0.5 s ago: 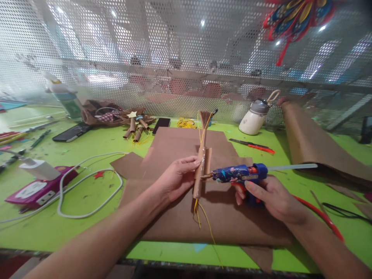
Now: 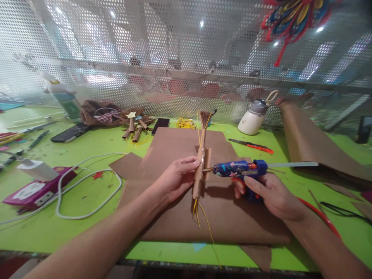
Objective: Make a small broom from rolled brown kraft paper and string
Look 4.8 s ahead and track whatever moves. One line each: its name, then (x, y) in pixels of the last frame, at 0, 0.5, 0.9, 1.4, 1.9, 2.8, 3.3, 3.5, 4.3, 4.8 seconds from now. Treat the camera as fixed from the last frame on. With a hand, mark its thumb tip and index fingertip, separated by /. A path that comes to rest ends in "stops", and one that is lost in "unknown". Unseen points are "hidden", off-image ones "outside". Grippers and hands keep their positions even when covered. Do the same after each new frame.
blue hot glue gun: (243, 171) (243, 175) (240, 174) (246, 161) (250, 159) (258, 164) (237, 152) (233, 157) (247, 144) (258, 151)
right hand: (245, 180)/(242, 190) (246, 183)/(239, 191) (243, 181)/(237, 188) (244, 170)/(236, 173) (245, 167)/(239, 173) (258, 172)/(247, 178) (240, 155)/(236, 150) (236, 160)/(234, 157) (249, 149)/(250, 146) (223, 168)/(219, 168)

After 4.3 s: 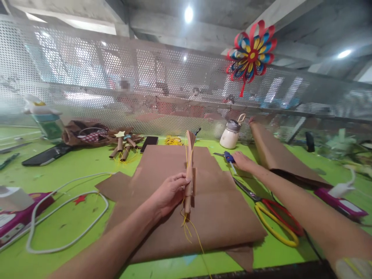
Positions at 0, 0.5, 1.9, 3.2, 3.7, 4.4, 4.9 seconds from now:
rolled kraft paper broom with yellow string: (189, 176) (188, 173) (202, 177) (205, 176) (206, 175) (209, 177) (210, 177)
left hand: (192, 181)/(191, 181) (192, 180)/(191, 179) (199, 187)/(206, 189) (206, 190)/(213, 190) (207, 189)/(213, 190) (209, 201)/(217, 191) (211, 203)/(219, 191)
right hand: (231, 162)/(232, 160) (209, 179)/(206, 180) (202, 181)/(201, 184) (204, 179)/(203, 182) (202, 180)/(203, 184) (208, 174)/(206, 183) (207, 174)/(206, 183)

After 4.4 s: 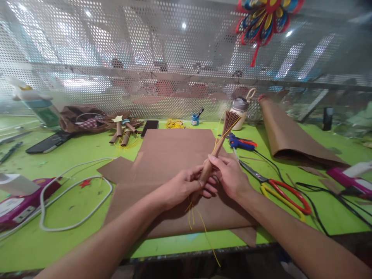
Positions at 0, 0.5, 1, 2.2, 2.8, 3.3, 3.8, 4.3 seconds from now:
rolled kraft paper broom with yellow string: (212, 160) (212, 160) (211, 161) (210, 161) (213, 161) (210, 165) (198, 164) (166, 155)
left hand: (211, 184)/(219, 174) (213, 186)/(222, 174) (213, 187)/(222, 174) (209, 186)/(218, 167) (213, 184)/(219, 172) (201, 165)/(218, 175) (203, 168)/(204, 174) (175, 147)/(174, 151)
right hand: (210, 157)/(208, 166) (209, 156)/(207, 166) (210, 156)/(207, 166) (207, 166)/(206, 165) (212, 156)/(209, 161) (213, 158)/(205, 162) (206, 162)/(197, 161) (185, 181)/(183, 179)

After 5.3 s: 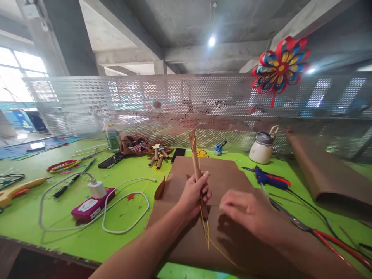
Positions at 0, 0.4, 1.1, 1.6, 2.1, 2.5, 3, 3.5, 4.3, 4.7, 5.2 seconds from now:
rolled kraft paper broom with yellow string: (198, 176) (210, 178) (217, 182) (221, 183) (219, 180) (220, 180) (218, 182) (218, 182) (221, 179) (212, 175) (201, 173)
left hand: (208, 172)/(207, 176) (219, 183)/(221, 190) (226, 190)/(226, 195) (223, 186)/(230, 190) (219, 183)/(227, 187) (221, 185)/(228, 187) (226, 187)/(222, 188) (228, 189)/(222, 188) (226, 186)/(228, 186) (219, 179)/(219, 181) (208, 172)/(206, 175)
right hand: (223, 211)/(225, 220) (230, 162)/(223, 163) (218, 160)/(216, 165) (220, 159)/(220, 166) (226, 161)/(219, 161) (227, 160)/(224, 159) (224, 156)/(222, 163) (221, 161)/(218, 163) (226, 159)/(221, 161) (224, 159)/(222, 164) (209, 214)/(213, 224)

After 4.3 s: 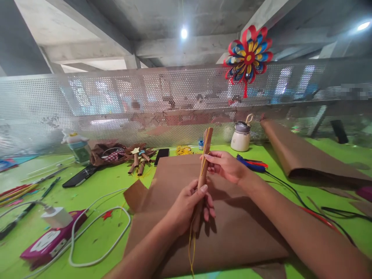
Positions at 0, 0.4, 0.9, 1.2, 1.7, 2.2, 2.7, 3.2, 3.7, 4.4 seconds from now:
rolled kraft paper broom with yellow string: (202, 179) (193, 177) (182, 177) (181, 181) (185, 185) (187, 184) (186, 184) (189, 191) (188, 190) (186, 182)
left hand: (208, 186)/(211, 184) (200, 180)/(201, 181) (189, 174)/(188, 176) (187, 173)/(188, 174) (189, 174)/(191, 173) (191, 174)/(192, 173) (190, 174)/(191, 173) (192, 176)/(195, 173) (191, 174)/(192, 174) (190, 175)/(192, 174)
right hand: (205, 158)/(202, 160) (204, 158)/(203, 163) (195, 219)/(200, 228) (199, 231)/(203, 243) (207, 236)/(211, 257) (220, 216)/(216, 211) (208, 231)/(213, 243) (234, 225)/(235, 235) (229, 213)/(228, 215) (193, 216)/(204, 231)

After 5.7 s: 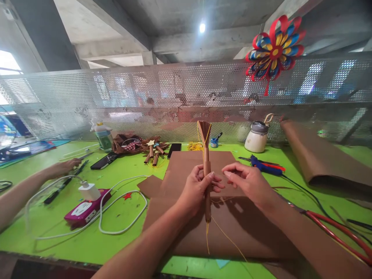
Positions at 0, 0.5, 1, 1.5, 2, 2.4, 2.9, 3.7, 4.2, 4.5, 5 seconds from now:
rolled kraft paper broom with yellow string: (207, 170) (200, 171) (199, 171) (194, 172) (196, 178) (199, 179) (200, 178) (195, 168) (200, 178) stops
left hand: (216, 173)/(211, 170) (202, 165)/(202, 166) (202, 166)/(202, 168) (198, 164)/(195, 169) (198, 166)/(197, 169) (197, 167)/(199, 166) (197, 164)/(201, 161) (196, 162)/(201, 156) (200, 164)/(203, 159) (200, 164)/(206, 161) (199, 163)/(206, 159)
right hand: (226, 173)/(222, 173) (213, 201)/(208, 201) (218, 195)/(223, 210) (205, 215)/(209, 231) (214, 220)/(219, 236) (231, 207)/(234, 219) (224, 241)/(230, 256) (202, 212)/(207, 227) (223, 215)/(228, 228) (234, 206)/(241, 218) (211, 219)/(221, 236)

